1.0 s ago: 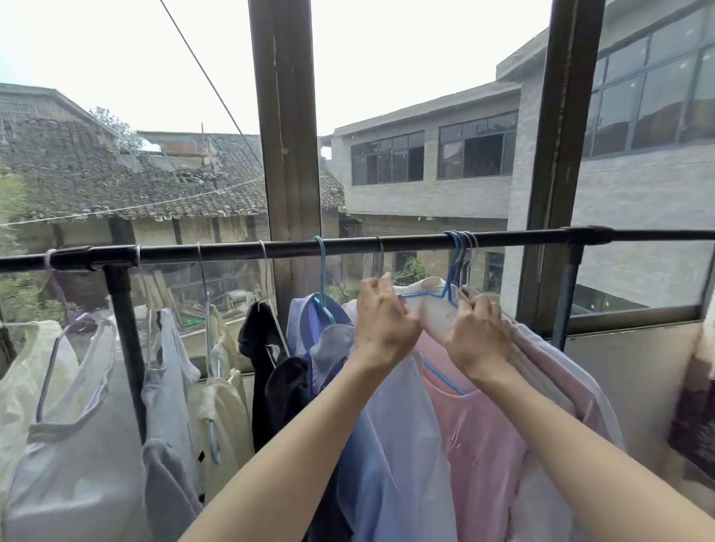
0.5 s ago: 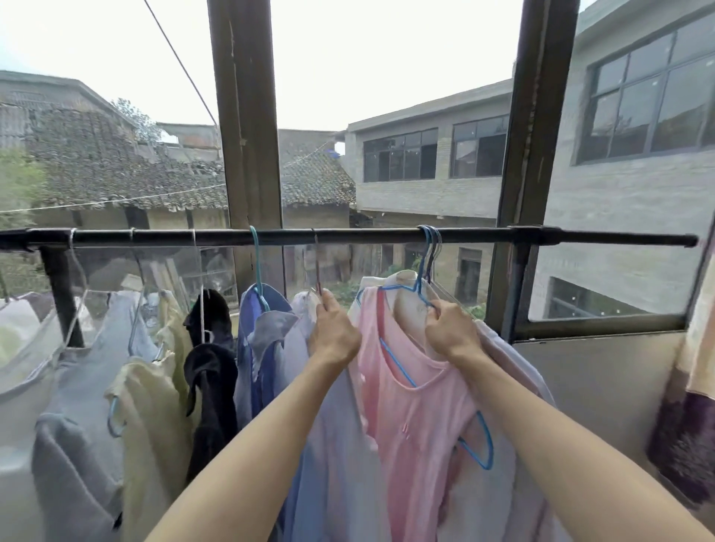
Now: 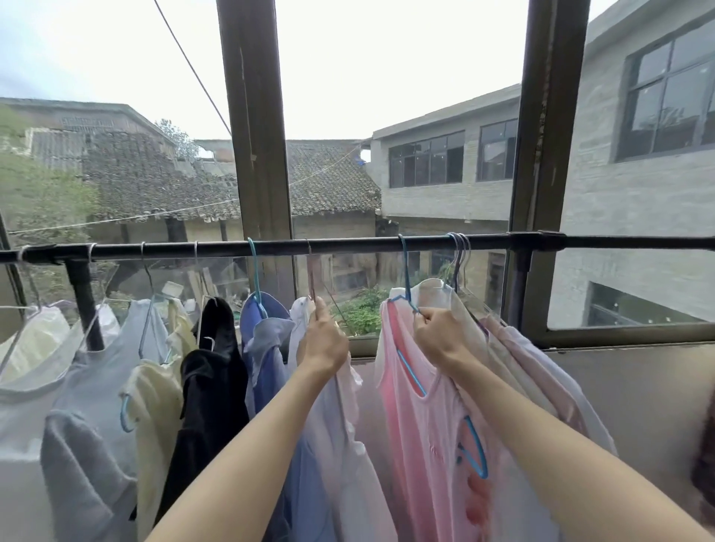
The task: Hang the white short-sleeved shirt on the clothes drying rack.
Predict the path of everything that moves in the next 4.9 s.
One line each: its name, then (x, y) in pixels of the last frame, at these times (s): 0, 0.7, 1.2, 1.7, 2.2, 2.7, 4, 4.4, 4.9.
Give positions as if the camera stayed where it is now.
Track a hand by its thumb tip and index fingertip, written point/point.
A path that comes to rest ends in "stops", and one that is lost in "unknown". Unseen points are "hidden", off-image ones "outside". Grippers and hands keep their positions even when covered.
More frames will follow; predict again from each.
pink sleeveless top on blue hanger: (427, 430) (374, 430) (371, 436) (386, 376) stops
sheer white blouse on thin hanger: (337, 436) (322, 435) (312, 391) stops
cream and pale pink collared shirt: (492, 458) (492, 458) (445, 397) (446, 417) (441, 416) (445, 417) (469, 422) stops
white cardigan on purple hanger: hidden (514, 446) (514, 446) (514, 446) (514, 446) (510, 439) (538, 422) (532, 421) (530, 416)
left hand: (328, 331)/(315, 293) (323, 331)/(314, 294) (373, 307)/(363, 273) (396, 332)/(384, 305) (396, 335)/(383, 305) (402, 328)/(396, 300) (455, 327)/(431, 289) (451, 328)/(426, 290) (460, 319)/(441, 284)
right hand: (420, 317)/(416, 336) (374, 316)/(366, 329) (436, 296)/(431, 291) (431, 312)/(430, 325) (431, 312)/(429, 315) (471, 306)/(468, 304) (495, 312)/(482, 310) (489, 315)/(478, 316) (511, 298)/(505, 309)

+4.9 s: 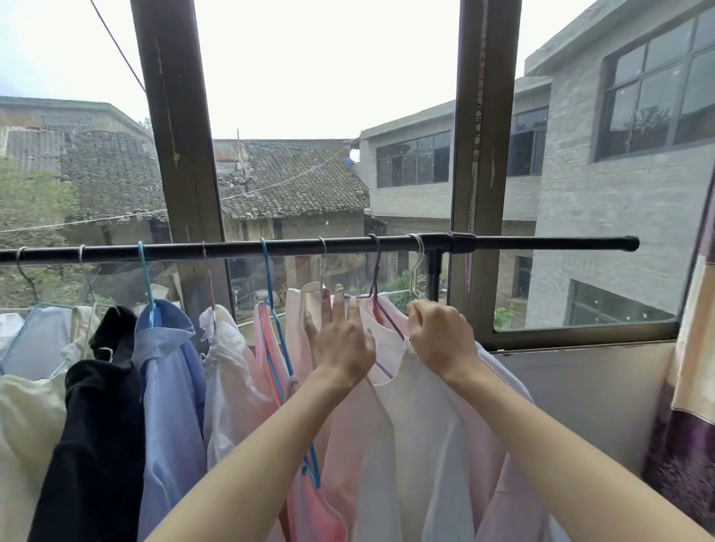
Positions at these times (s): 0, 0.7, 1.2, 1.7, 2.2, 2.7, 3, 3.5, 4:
white short-sleeved shirt on wire hanger: (517, 391) (533, 465) (563, 477) (597, 527) outside (616, 493) (588, 459) (574, 462) (567, 463)
cream and pale pink collared shirt: (357, 436) (333, 366) stops
white cardigan on purple hanger: (422, 430) (432, 432) (429, 442) (429, 461) (437, 479) (438, 460) (435, 446) stops
left hand: (366, 326)/(351, 289) (410, 328)/(403, 304) (438, 326)/(440, 304) (469, 329)/(440, 304) (494, 328)/(473, 326) (480, 340)/(466, 340) (480, 347)/(469, 339) (479, 349)/(470, 336) (472, 353)/(468, 331)
right hand: (413, 304)/(412, 315) (436, 305)/(445, 337) (472, 307)/(471, 329) (526, 353)/(554, 394) outside (601, 340)/(593, 347) (551, 305)/(541, 313) (516, 306)/(512, 320) (519, 312)/(506, 311)

